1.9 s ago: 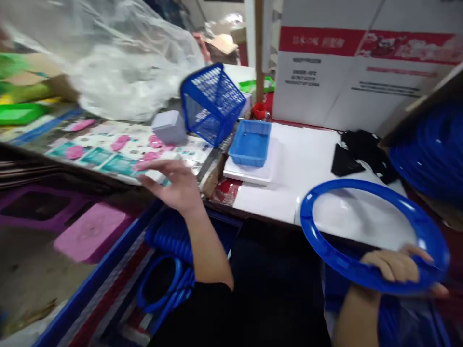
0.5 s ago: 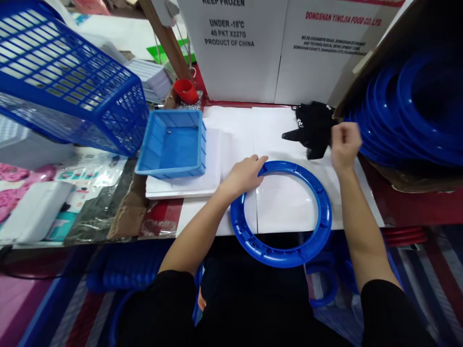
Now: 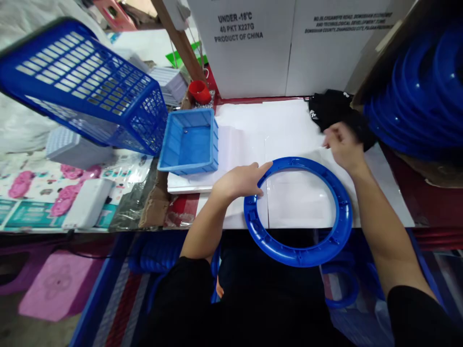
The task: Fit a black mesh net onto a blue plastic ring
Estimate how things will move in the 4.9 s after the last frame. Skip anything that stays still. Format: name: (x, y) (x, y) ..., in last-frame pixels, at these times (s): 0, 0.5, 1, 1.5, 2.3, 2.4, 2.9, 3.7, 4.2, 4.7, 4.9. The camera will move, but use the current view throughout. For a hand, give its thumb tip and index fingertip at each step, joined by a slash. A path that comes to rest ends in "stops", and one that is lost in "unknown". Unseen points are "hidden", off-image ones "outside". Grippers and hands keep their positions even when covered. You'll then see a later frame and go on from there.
blue plastic ring: (298, 212) (283, 214) (290, 205) (293, 195) stops
black mesh net with white logo: (326, 129) (327, 134) (328, 139) (301, 172) (298, 182) (294, 184) (289, 195) (294, 195) (293, 193) stops
left hand: (260, 188)/(272, 162) (262, 175)/(267, 162) (272, 163)/(281, 157) (298, 171)/(291, 146) (278, 197)/(290, 147) (273, 194)/(289, 158) (270, 172)/(286, 169) (292, 215)/(294, 170) (287, 196)/(292, 168) (281, 190)/(274, 183) (282, 180)/(279, 173)

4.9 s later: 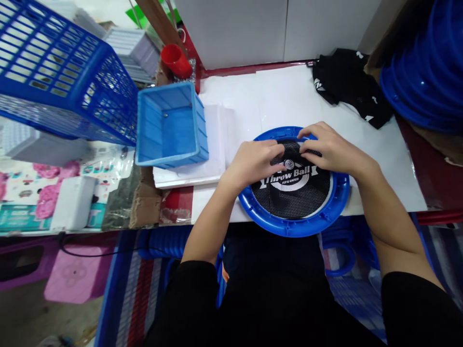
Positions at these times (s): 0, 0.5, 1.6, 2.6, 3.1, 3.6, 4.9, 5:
black mesh net with white logo: (292, 179) (292, 188) (291, 182) (289, 176) (289, 176) (288, 175) (288, 168) (287, 170)
left hand: (282, 167)/(279, 159) (288, 170)/(288, 165) (286, 162)/(291, 151) (274, 143)/(286, 139) (273, 144)/(285, 138) (271, 145)/(285, 136) (285, 194)/(291, 196) (285, 194)/(292, 194)
right hand: (302, 152)/(294, 157) (304, 164)/(295, 156) (307, 163)/(297, 162) (295, 139)/(285, 140) (298, 139)/(285, 139) (300, 139)/(285, 138) (291, 199)/(286, 189) (294, 198)/(286, 189)

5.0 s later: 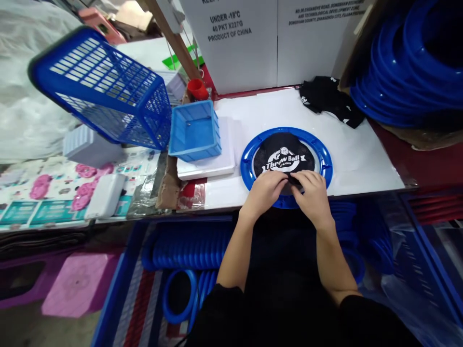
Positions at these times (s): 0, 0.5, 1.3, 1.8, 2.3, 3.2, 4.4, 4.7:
blue plastic ring: (286, 168) (285, 166) (284, 164) (285, 163) (287, 168) (299, 174) (295, 173) (295, 173)
black mesh net with white logo: (284, 160) (282, 160) (282, 162) (283, 163) (285, 167) (294, 174) stops
left hand: (283, 180)/(289, 181) (276, 185)/(287, 182) (283, 197)/(287, 200) (282, 197)/(288, 200) (273, 171)/(265, 168) (266, 168)/(265, 172) (254, 165)/(258, 169) (254, 165)/(258, 168)
right hand: (290, 182)/(284, 177) (297, 184)/(286, 183) (292, 197)/(289, 202) (293, 197)/(288, 202) (296, 204)/(287, 203) (268, 163)/(267, 166) (252, 160)/(256, 164) (252, 160)/(256, 163)

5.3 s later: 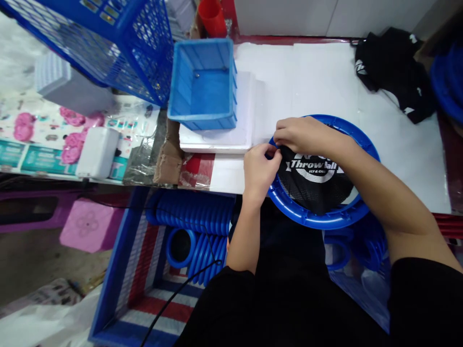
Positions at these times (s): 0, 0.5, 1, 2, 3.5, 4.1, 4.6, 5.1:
blue plastic ring: (323, 172) (320, 179) (321, 191) (319, 193) (317, 193) (313, 190) (315, 193) (314, 188)
black mesh net with white logo: (316, 171) (313, 176) (316, 188) (317, 190) (315, 188) (310, 187) stops
left hand: (275, 151)/(279, 155) (270, 159)/(278, 152) (276, 195)/(273, 208) (320, 146)/(323, 149) (317, 139)/(319, 143) (320, 138)/(318, 143) (301, 159)/(300, 154) (298, 160)/(292, 153)
right hand: (277, 141)/(276, 147) (311, 147)/(308, 145) (337, 168)/(337, 173) (329, 144)/(329, 141) (330, 140)/(325, 141) (333, 141)/(327, 141) (333, 148)/(323, 144) (312, 152)/(311, 147)

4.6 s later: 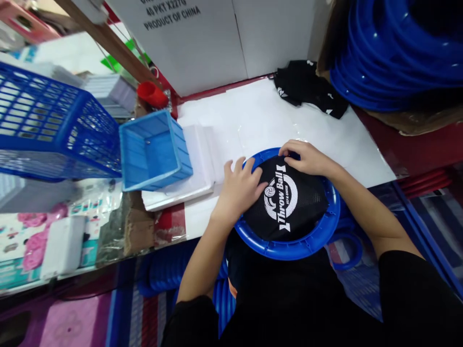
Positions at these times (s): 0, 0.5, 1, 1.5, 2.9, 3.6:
blue plastic ring: (286, 202) (287, 197) (284, 196) (283, 192) stops
black mesh net with white logo: (283, 198) (284, 195) (281, 189) (279, 186) stops
left hand: (263, 177)/(261, 173) (263, 178)/(256, 173) (247, 167)/(248, 172) (244, 160)/(247, 165) (247, 154)/(245, 159) (255, 155)/(256, 152)
right hand: (286, 158)/(277, 158) (273, 166)/(271, 162) (274, 151)/(277, 155) (274, 145)/(273, 151) (274, 143)/(273, 148) (271, 145)/(262, 146)

